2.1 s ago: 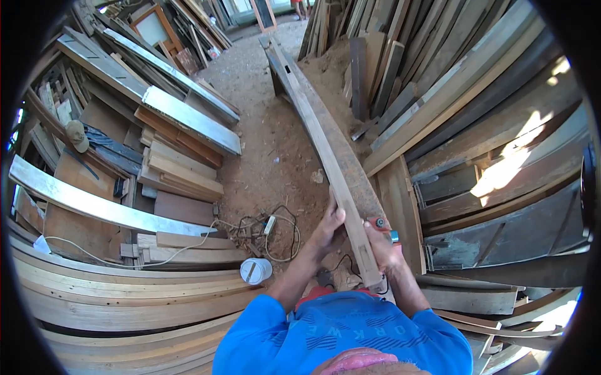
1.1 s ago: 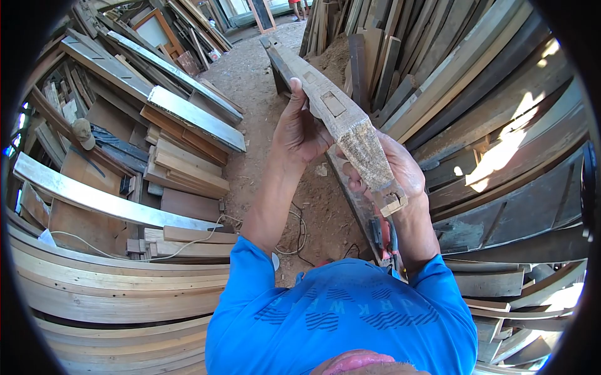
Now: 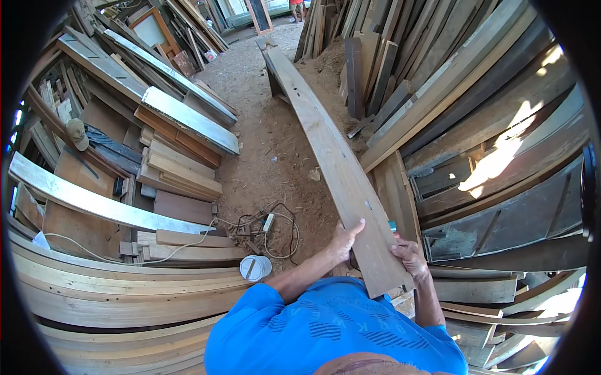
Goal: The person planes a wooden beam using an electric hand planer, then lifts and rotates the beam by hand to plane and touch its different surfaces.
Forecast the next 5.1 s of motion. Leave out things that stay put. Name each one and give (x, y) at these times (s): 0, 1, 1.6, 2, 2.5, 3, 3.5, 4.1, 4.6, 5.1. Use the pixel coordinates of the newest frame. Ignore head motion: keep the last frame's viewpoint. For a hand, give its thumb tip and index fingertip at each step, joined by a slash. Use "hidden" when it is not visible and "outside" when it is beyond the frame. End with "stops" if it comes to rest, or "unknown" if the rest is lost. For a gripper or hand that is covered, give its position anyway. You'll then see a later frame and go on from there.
long wooden beam: (329, 155) (318, 127) (320, 126) (320, 139) (324, 169) (324, 182) (322, 177) (335, 193) (352, 201) (352, 201)
red electric hand planer: (393, 230) (393, 230) (393, 230) (393, 230) (393, 230) (393, 230) (393, 230) (388, 189) (402, 195) (401, 206)
black power cord with yellow tape: hidden hidden hidden hidden (372, 280) (372, 280) (372, 280) (378, 273) (378, 284) (378, 294)
yellow tape measure: hidden (397, 281) (398, 277) (399, 274) (400, 272) (406, 294) hidden hidden hidden hidden
left hand: (363, 218)/(359, 213) (286, 110)/(306, 103) (286, 105)/(306, 98) (288, 118)/(309, 113) (335, 214)/(332, 214) (326, 223)/(327, 228) (341, 230)/(322, 233) (336, 222)/(330, 228) (356, 218)/(338, 209) (375, 293)/(381, 283)
right hand: (392, 246)/(384, 241) (384, 221)/(384, 220) (388, 255)/(388, 258) (398, 263)/(404, 261) (395, 283)/(403, 272) (400, 302)/(411, 294) (403, 280)/(414, 270) (391, 244)/(394, 238) (398, 248)/(403, 242) (406, 249)/(410, 245)

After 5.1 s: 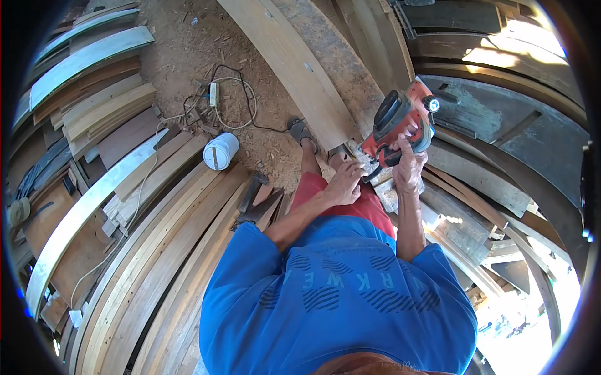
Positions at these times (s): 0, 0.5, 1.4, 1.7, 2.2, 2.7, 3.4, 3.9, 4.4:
red electric hand planer: (401, 127) (386, 137) (362, 148) (348, 123) (330, 92) (306, 59) (277, 24) (260, 4) outside
black power cord with yellow tape: (364, 178) (326, 197) (332, 201) (327, 192) (320, 182) (311, 169) (301, 146) (290, 132) (276, 113)
left hand: (359, 186)/(366, 173) (305, 188)/(305, 181) (287, 189)/(283, 188) (279, 187)/(275, 187) (273, 186)/(268, 187) (269, 181)/(263, 183) (260, 165)/(256, 167) (250, 149)/(246, 153) (232, 132)/(228, 136)
right hand: (401, 137)/(409, 128) (390, 147)/(387, 151) (369, 174)/(368, 163) (351, 144)/(356, 146) (327, 104)/(335, 110) (296, 60)/(308, 71) (263, 11)/(276, 22) outside outside

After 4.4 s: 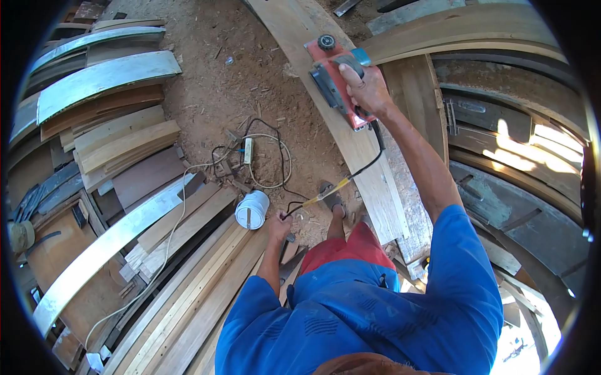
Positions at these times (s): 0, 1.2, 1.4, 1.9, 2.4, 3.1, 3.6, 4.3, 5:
red electric hand planer: (338, 80) (291, 2) outside outside outside outside outside outside outside
black power cord with yellow tape: (326, 193) (293, 138) (283, 130) (279, 115) (271, 98) (258, 72) (252, 52) (237, 34) (223, 16)
left hand: (291, 216)/(287, 219) (247, 167)/(243, 170) (234, 156)/(232, 159) (231, 142)/(228, 145) (227, 120)/(223, 124) (217, 97)/(213, 100) (207, 83)/(203, 85) (190, 61)/(187, 64) (180, 40)/(176, 44)
right hand: (340, 67)/(342, 77) outside/(300, 10) outside/(294, 4) outside outside outside outside outside outside

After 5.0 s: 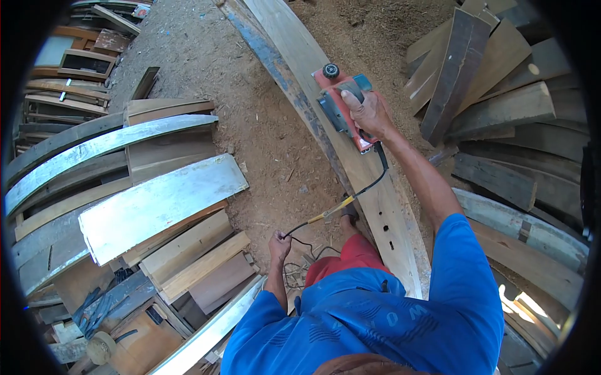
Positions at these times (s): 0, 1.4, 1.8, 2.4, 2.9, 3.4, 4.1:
red electric hand planer: (347, 106) (292, 22) (278, 8) outside outside outside (378, 86)
black power cord with yellow tape: (332, 210) (305, 102) (291, 82) (273, 51) (274, 30) (274, 22) (338, 158)
left hand: (289, 235)/(285, 238) (268, 46)/(265, 40) (279, 47)/(267, 39) (280, 48)/(268, 38) (279, 47)/(268, 38) (280, 48)/(268, 38) (339, 79)/(338, 71)
right hand: (344, 92)/(354, 112) (284, 10)/(298, 26) outside/(287, 12) outside outside outside (396, 81)/(388, 92)

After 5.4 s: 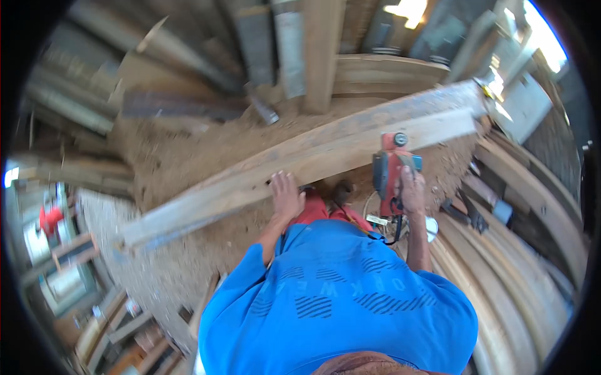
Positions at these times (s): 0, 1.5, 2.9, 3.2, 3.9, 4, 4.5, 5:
red electric hand planer: (395, 172) (503, 126) (490, 108) (486, 113) (464, 123) (460, 125) (436, 133) (405, 143)
black power cord with yellow tape: (376, 236) hidden (493, 111) (490, 115) (483, 127) (477, 129) (464, 145) (449, 152)
left hand: (303, 194)/(288, 174) (424, 149)/(431, 120) (488, 132)/(479, 131) (489, 124)/(479, 121) (489, 132)/(486, 134) (485, 137)/(481, 138) (474, 157)/(471, 159) (464, 171)/(461, 173)
right hand: (405, 166)/(398, 172) (508, 121)/(503, 128) (500, 108)/(494, 109) (499, 115)/(489, 111) (472, 123)/(466, 121) (466, 124)/(459, 121) (438, 132)/(431, 129) (405, 144)/(396, 137)

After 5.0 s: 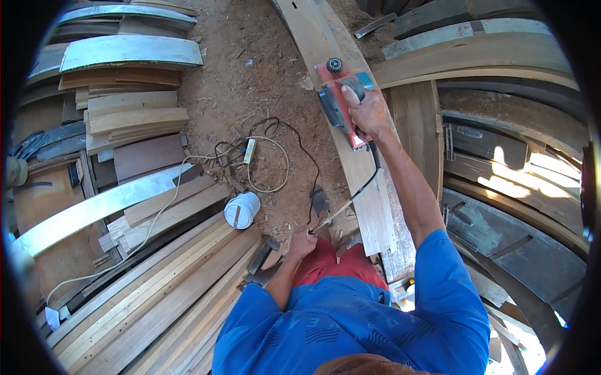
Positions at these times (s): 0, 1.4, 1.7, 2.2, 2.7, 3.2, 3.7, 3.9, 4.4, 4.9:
red electric hand planer: (344, 101) (305, 24) (298, 9) outside outside outside outside outside outside outside
black power cord with yellow tape: (336, 213) (310, 148) (302, 132) (278, 95) (266, 79) (259, 55) (251, 39) (253, 36) (246, 19) (244, 6)
left hand: (313, 236)/(310, 233) (264, 191)/(261, 190) (247, 167)/(242, 167) (214, 122)/(213, 124) (207, 100)/(206, 101) (204, 71)/(204, 73) (199, 56)/(199, 57) (201, 55)/(199, 56) (198, 33)/(197, 35) (200, 17)/(200, 20)
right hand: (342, 89)/(351, 96) (300, 7)/(314, 27) outside/(309, 12) outside outside outside outside outside outside outside

